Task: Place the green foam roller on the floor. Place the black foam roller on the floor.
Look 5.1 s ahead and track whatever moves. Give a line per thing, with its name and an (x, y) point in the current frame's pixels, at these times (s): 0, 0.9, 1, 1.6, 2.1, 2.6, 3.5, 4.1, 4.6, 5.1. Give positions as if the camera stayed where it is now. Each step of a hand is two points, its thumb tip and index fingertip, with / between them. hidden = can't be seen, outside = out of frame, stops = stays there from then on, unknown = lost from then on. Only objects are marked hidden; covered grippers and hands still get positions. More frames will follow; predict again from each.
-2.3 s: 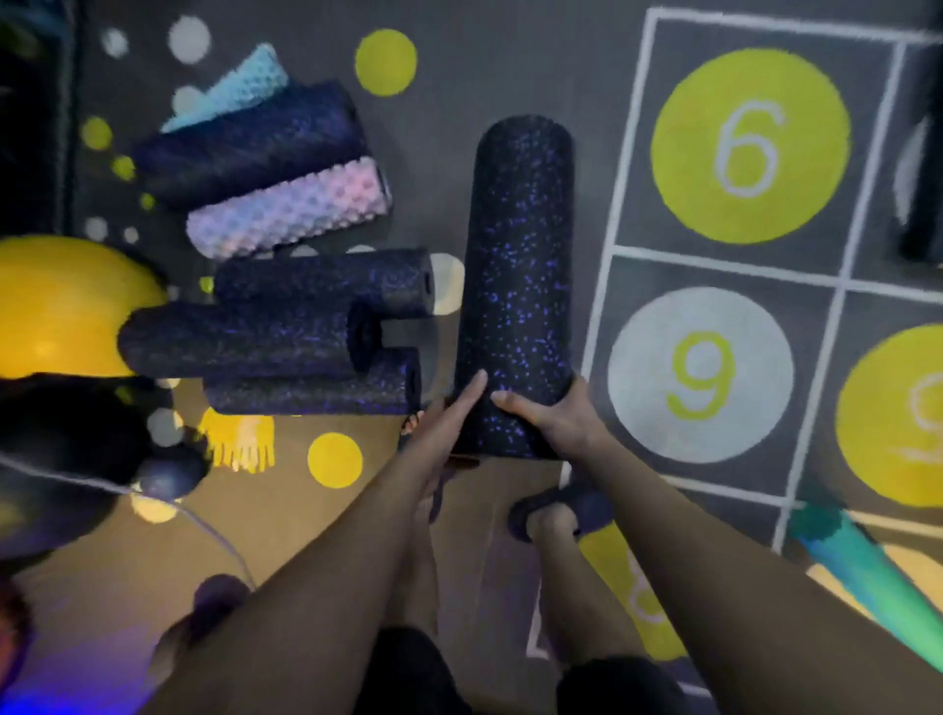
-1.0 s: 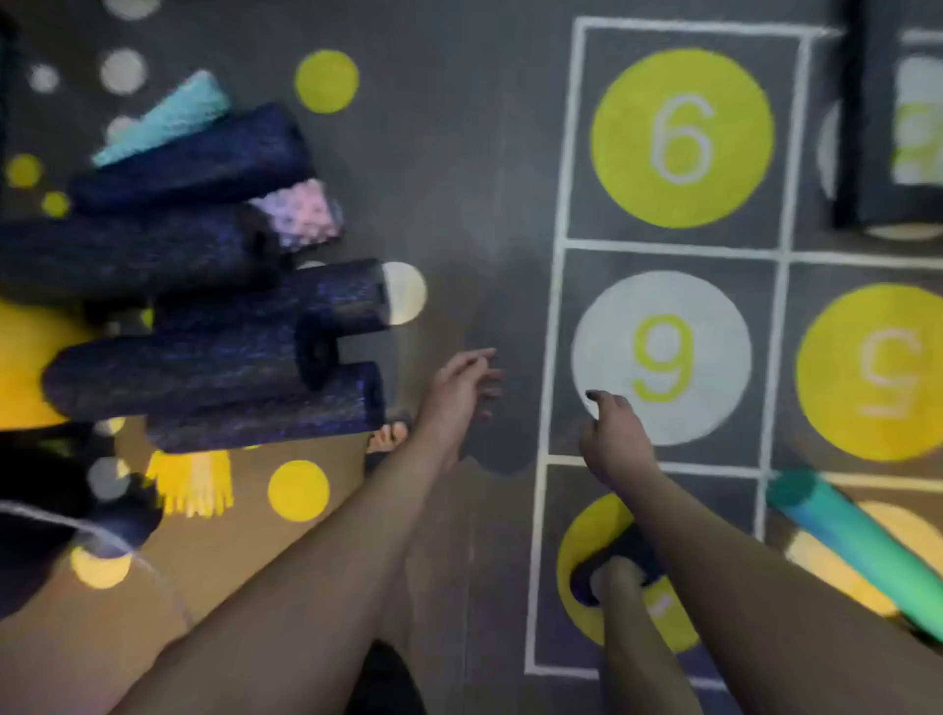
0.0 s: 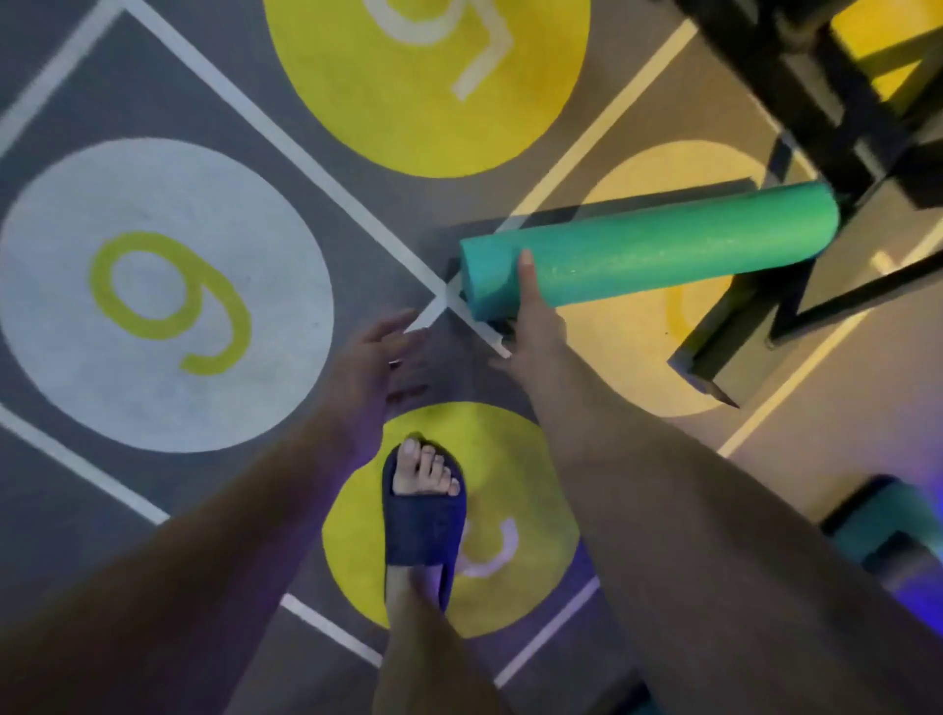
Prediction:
smooth green foam roller: (648, 248) hidden hidden hidden outside outside stops

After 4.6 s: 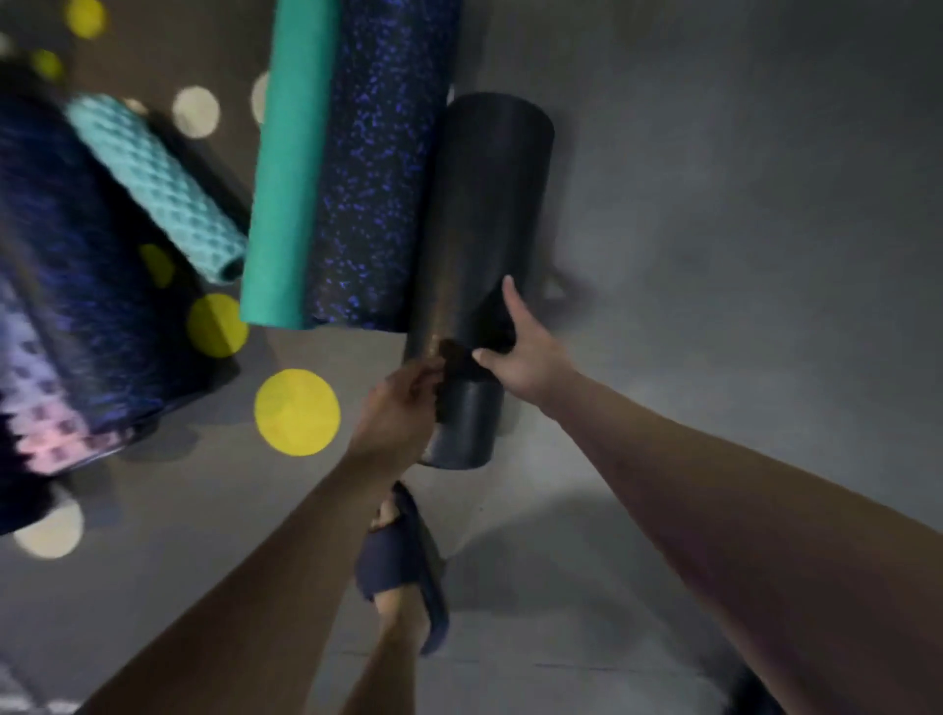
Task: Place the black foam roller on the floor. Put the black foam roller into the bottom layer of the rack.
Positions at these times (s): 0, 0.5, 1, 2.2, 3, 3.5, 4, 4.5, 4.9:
plain black foam roller: (479, 273) (434, 273) (434, 273) (434, 273) (398, 264) hidden hidden hidden hidden
left hand: (436, 389)/(455, 369) (199, 386)/(198, 343) unknown
right hand: (476, 347)/(519, 276) (399, 312)/(392, 250) unknown

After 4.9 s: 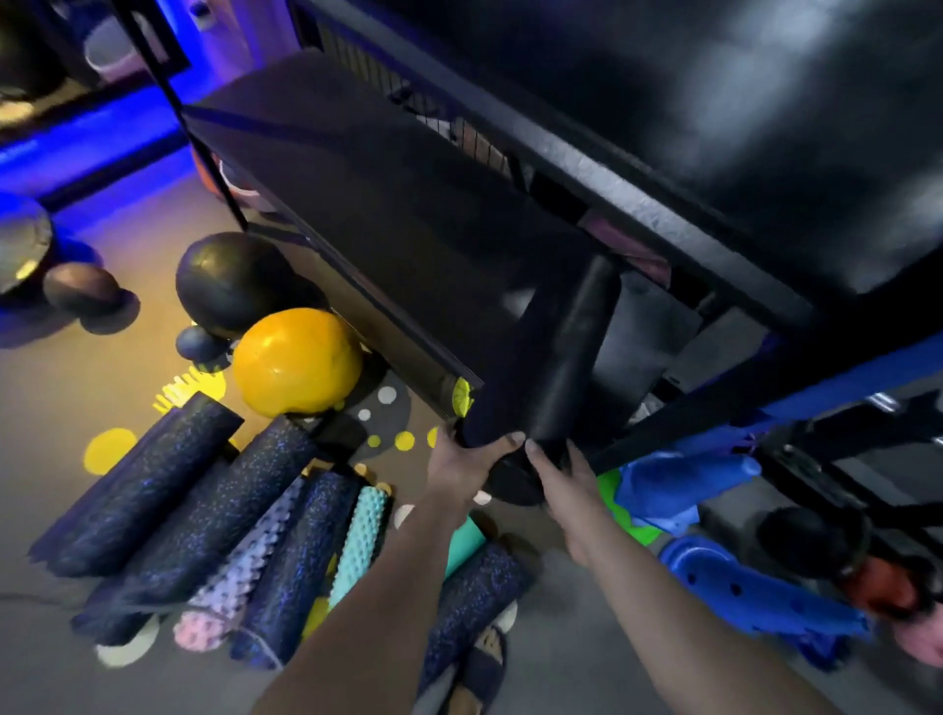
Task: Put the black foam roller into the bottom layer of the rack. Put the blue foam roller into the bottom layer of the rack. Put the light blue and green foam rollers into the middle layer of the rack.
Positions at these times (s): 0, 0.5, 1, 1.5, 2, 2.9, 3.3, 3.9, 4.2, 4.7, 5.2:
smooth green foam roller: (463, 543) (463, 543) (463, 543) (463, 543) (463, 543) (463, 543) (463, 543) (463, 543) (463, 543) (385, 574) (327, 549)
plain black foam roller: (545, 376) (626, 383) (618, 388) hidden hidden (623, 358) (621, 343) (573, 370) hidden hidden hidden
dark blue speckled foam roller: (471, 604) (471, 604) (471, 604) (457, 616) (415, 613) (442, 335) (537, 295) (404, 199) stops
small light blue textured foam roller: (358, 545) (358, 545) (358, 545) (358, 545) (358, 545) (358, 545) (358, 545) (358, 545) (358, 545) (361, 532) (324, 535)
left hand: (523, 436)/(477, 424) (573, 424)/(542, 387) (473, 472)/(461, 447) (400, 623)/(404, 612) (384, 665)/(373, 625) (459, 403)/(400, 354) (528, 338)/(523, 304) (409, 364)/(412, 348) (324, 589)/(327, 577) (348, 586)/(335, 565) (327, 574)/(317, 568)
right hand: (520, 436)/(550, 428) (565, 448)/(591, 430) (534, 518)/(551, 510) (429, 610)/(458, 632) (400, 607)/(445, 626) (546, 390)/(603, 377) (542, 388)/(580, 370) (476, 430)/(483, 407) (391, 563)/(406, 556) (374, 577)/(412, 605) (346, 574)/(381, 566)

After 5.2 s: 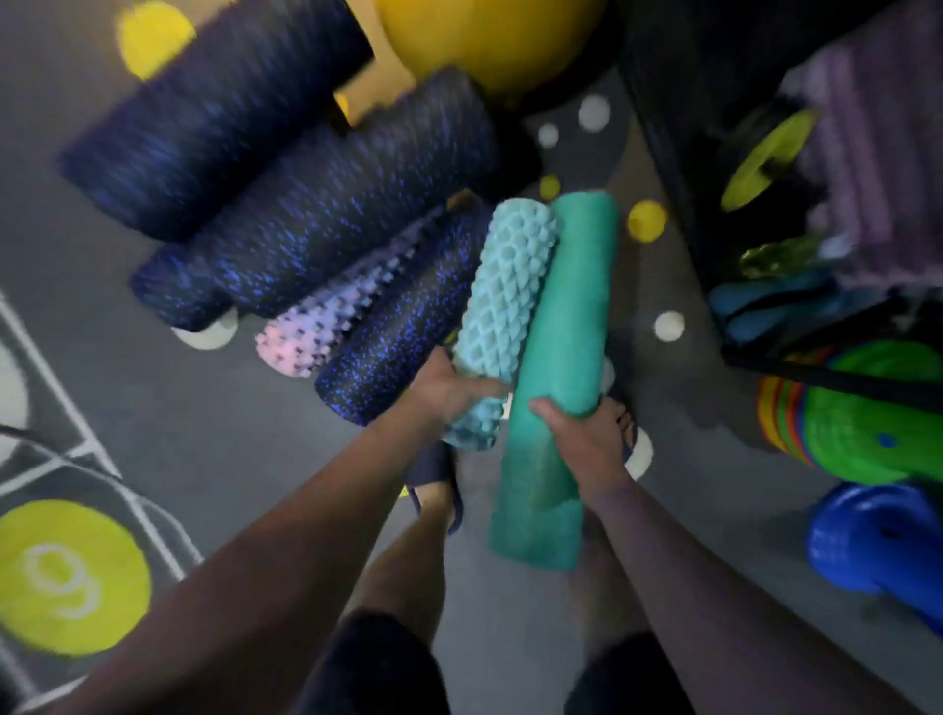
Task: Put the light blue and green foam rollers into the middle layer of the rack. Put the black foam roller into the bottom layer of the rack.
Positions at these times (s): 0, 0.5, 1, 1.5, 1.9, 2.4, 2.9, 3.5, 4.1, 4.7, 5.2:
black foam roller with blue speckles: (346, 192) (346, 192) (346, 192) (346, 192) (346, 192) (346, 192) (346, 192) (346, 192) (370, 187) outside hidden

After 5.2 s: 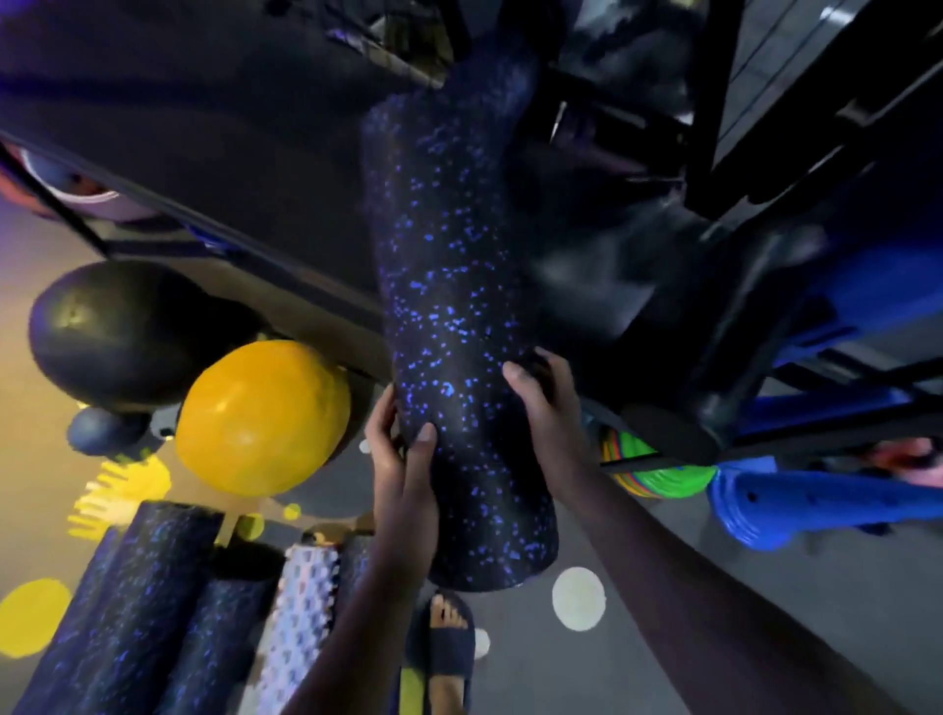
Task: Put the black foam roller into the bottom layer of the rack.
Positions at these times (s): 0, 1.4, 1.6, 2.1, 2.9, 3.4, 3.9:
black foam roller with blue speckles: (457, 339) (486, 251) stops
black foam roller with blue speckles: (354, 568) (354, 568) (354, 568) (339, 651) (365, 393) (618, 297) (610, 271)
left hand: (430, 422)/(400, 384) (447, 459)/(455, 439) (332, 601)/(338, 580) (316, 667)/(319, 653) (271, 468)/(320, 470) (632, 365)/(626, 338) (377, 555)/(381, 517)
right hand: (504, 368)/(518, 353) (514, 425)/(518, 403) (372, 575)/(382, 553) (328, 658)/(398, 632) (290, 385)/(400, 362) (666, 307)/(669, 319) (518, 490)/(508, 457)

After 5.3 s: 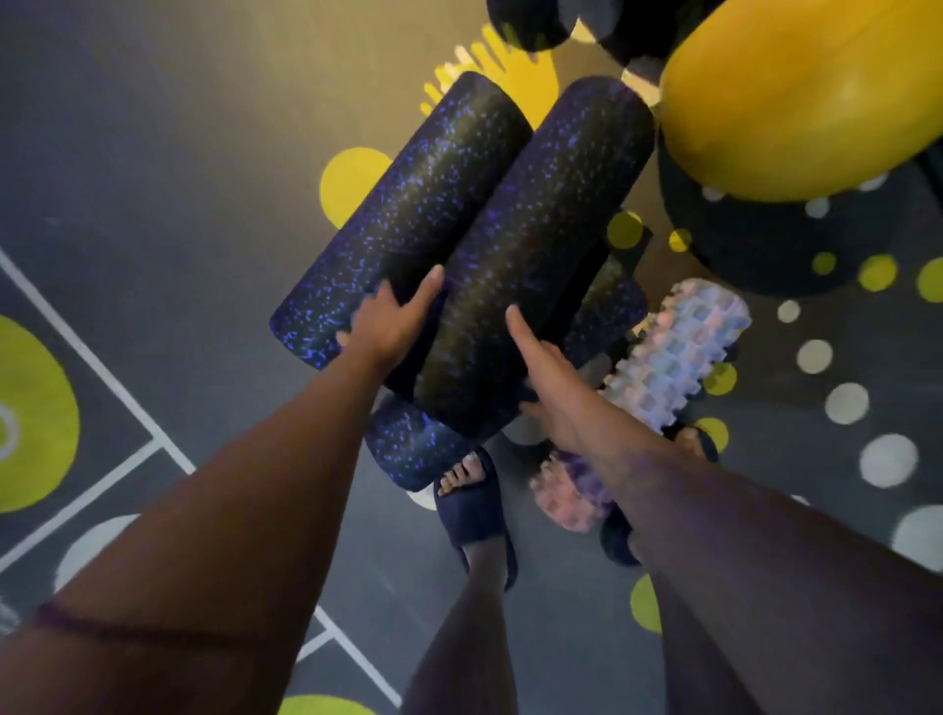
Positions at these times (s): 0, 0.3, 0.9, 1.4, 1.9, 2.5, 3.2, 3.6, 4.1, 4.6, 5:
black foam roller with blue speckles: (530, 251) (572, 314) hidden hidden hidden hidden hidden hidden hidden hidden hidden
black foam roller with blue speckles: (501, 383) (501, 383) (501, 383) (501, 383) (501, 383) (501, 383) (501, 383) (501, 383) (501, 383) (467, 311) (430, 304)
left hand: (443, 275)/(405, 293) (525, 404)/(476, 412) unknown
right hand: (501, 307)/(516, 338) (556, 406)/(591, 401) unknown

